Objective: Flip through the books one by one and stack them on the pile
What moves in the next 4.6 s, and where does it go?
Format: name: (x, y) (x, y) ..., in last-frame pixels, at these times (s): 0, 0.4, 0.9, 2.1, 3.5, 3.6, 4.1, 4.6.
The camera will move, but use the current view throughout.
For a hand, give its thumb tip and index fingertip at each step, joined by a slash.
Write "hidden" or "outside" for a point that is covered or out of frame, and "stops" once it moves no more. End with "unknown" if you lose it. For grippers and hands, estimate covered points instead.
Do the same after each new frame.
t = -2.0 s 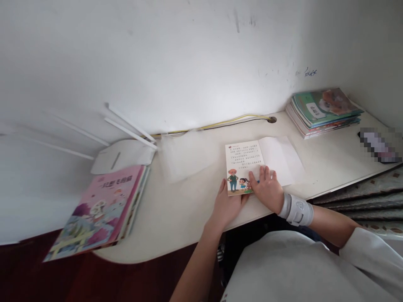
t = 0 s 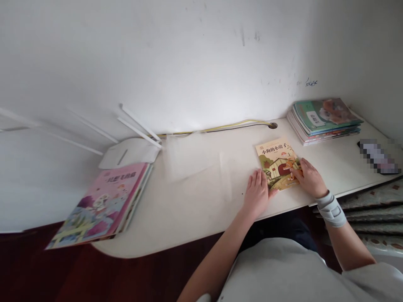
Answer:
yellow picture book with a house on the cover: (278, 164) (276, 160) (268, 164) (271, 165) stops
clear plastic book cover: (251, 170) (251, 170) (251, 170) (231, 170) (240, 172) (240, 172) (242, 172) (247, 173)
left hand: (275, 188)/(264, 173) (276, 190)/(264, 173) (256, 193)/(254, 174) (249, 191)/(239, 176) (253, 193)/(238, 176) (253, 192)/(238, 176) (253, 193)/(240, 176) (257, 200)/(262, 193)
right hand: (291, 170)/(297, 160) (289, 175)/(287, 154) (251, 202)/(236, 183) (250, 180)/(240, 171) (249, 167)/(251, 154) (249, 167)/(250, 154) (254, 162)/(252, 148) (255, 167)/(252, 151)

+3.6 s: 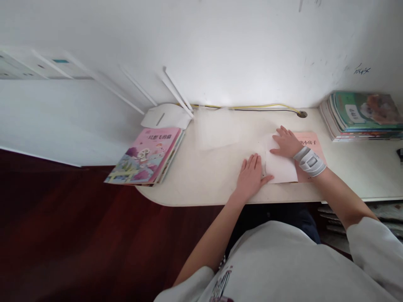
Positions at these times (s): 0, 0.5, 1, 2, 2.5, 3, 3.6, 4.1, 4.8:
yellow picture book with a house on the cover: (294, 157) (294, 155) (294, 155) (291, 156) (292, 156) (291, 159) (294, 168) (287, 164) (284, 156)
clear plastic book cover: (263, 154) (266, 154) (271, 155) (269, 155) (269, 156) (274, 158) (300, 161) (291, 157) (285, 149)
left hand: (272, 175)/(259, 158) (273, 176)/(262, 157) (276, 183)/(282, 178) (281, 183)/(286, 179) (277, 183)/(281, 181) (245, 169)/(243, 165) (294, 183)/(295, 161) (268, 142)/(264, 138) (258, 136)/(260, 138)
right hand: (271, 151)/(273, 139) (278, 147)/(278, 133) (277, 152)/(277, 136) (279, 148)/(279, 134) (271, 158)/(275, 140) (275, 154)/(277, 139) (304, 185)/(295, 163) (313, 163)/(320, 152) (304, 137)/(303, 136)

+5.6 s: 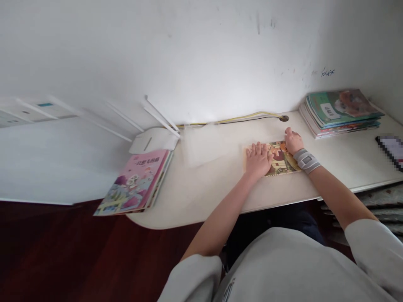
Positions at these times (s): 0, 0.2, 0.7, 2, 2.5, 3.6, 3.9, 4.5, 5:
yellow picture book with a house on the cover: (275, 159) (273, 159) (269, 158) (269, 158) (269, 157) (278, 166) (279, 163) (342, 97) hidden
clear plastic book cover: (273, 153) (273, 154) (270, 157) (269, 159) (270, 158) (278, 166) (279, 164) (339, 100) hidden
left hand: (273, 154)/(266, 146) (271, 154)/(265, 145) (263, 153)/(259, 145) (247, 144)/(245, 143) (245, 141)/(245, 141) (252, 157)/(255, 156) (252, 157)/(254, 156) (255, 152)/(257, 148) (255, 154)/(258, 149)
right hand: (288, 136)/(286, 132) (280, 139)/(279, 133) (272, 155)/(273, 143) (282, 139)/(280, 139) (286, 135)/(286, 138) (301, 162)/(305, 168) (303, 162)/(302, 160) (375, 100)/(364, 104) unknown

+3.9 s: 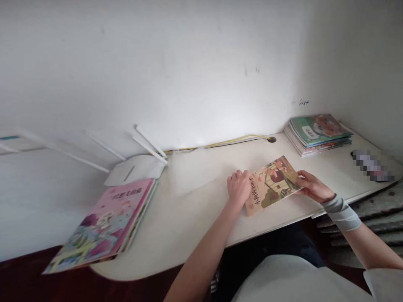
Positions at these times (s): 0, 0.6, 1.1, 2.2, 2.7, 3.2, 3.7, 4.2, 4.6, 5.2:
yellow picture book with a house on the cover: (272, 185) (317, 123) hidden (320, 127) stops
pink picture book: (102, 223) (102, 223) (102, 223) (102, 223) (102, 223) (102, 223) (106, 222) (113, 209) (222, 185) (236, 190)
clear plastic book cover: (272, 185) (317, 123) hidden hidden hidden hidden hidden hidden hidden hidden
clear plastic book cover: (190, 171) (190, 171) (190, 171) (210, 167) (259, 155) (258, 190) stops
left hand: (245, 179)/(247, 178) (248, 174)/(249, 170) (248, 176)/(250, 170) (225, 177)/(226, 184) (258, 174)/(256, 180) (223, 215)/(212, 201) (152, 212)/(130, 207) (104, 231)/(103, 228) (194, 193)/(198, 186) (218, 205)/(212, 198)
right hand: (294, 181)/(293, 179) (345, 122)/(337, 126) unknown

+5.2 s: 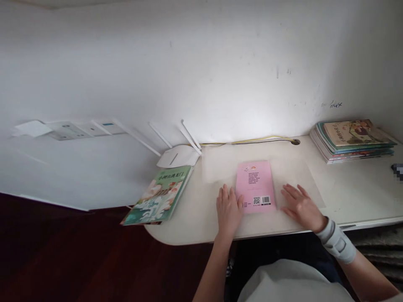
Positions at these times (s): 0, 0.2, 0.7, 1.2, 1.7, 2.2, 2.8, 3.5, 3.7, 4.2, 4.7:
pink picture book: (256, 186) (255, 187) (256, 181) (264, 183) (269, 182) (270, 185) (271, 187) (269, 187) (271, 185) stops
left hand: (240, 196)/(234, 189) (240, 200)/(236, 195) (252, 201)/(244, 183) (279, 197)/(287, 183) (297, 200)/(302, 190) (297, 203)/(297, 193) (288, 165)/(286, 163) (289, 162)/(286, 159) (289, 159)/(288, 158) (278, 214)/(277, 192) (281, 206)/(290, 199)
right hand: (285, 205)/(282, 192) (272, 211)/(271, 195) (273, 208)/(270, 196) (302, 201)/(304, 188) (311, 198)/(307, 189) (311, 198)/(307, 189) (303, 202)/(301, 191) stops

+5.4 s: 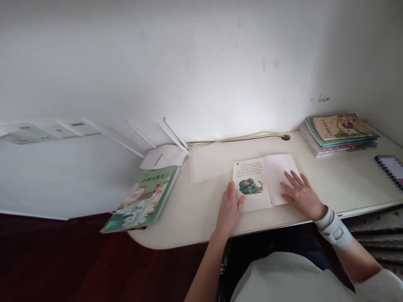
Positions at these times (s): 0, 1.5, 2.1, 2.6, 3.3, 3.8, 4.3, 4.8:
pink picture book: (266, 182) (276, 182) (278, 182) (277, 178) (284, 177) (293, 177) (294, 174) (280, 180)
left hand: (242, 195)/(234, 181) (246, 197)/(238, 188) (245, 191)/(246, 190) (279, 182)/(280, 168) (255, 180)/(253, 173) (281, 172)/(277, 174) (283, 181)/(282, 187) (272, 205)/(269, 189)
right hand: (283, 194)/(280, 185) (281, 187)/(276, 176) (292, 187)/(289, 176) (296, 184)/(291, 176) (294, 189)/(290, 178) (288, 196)/(282, 182) (300, 194)/(298, 174) (279, 197)/(267, 187)

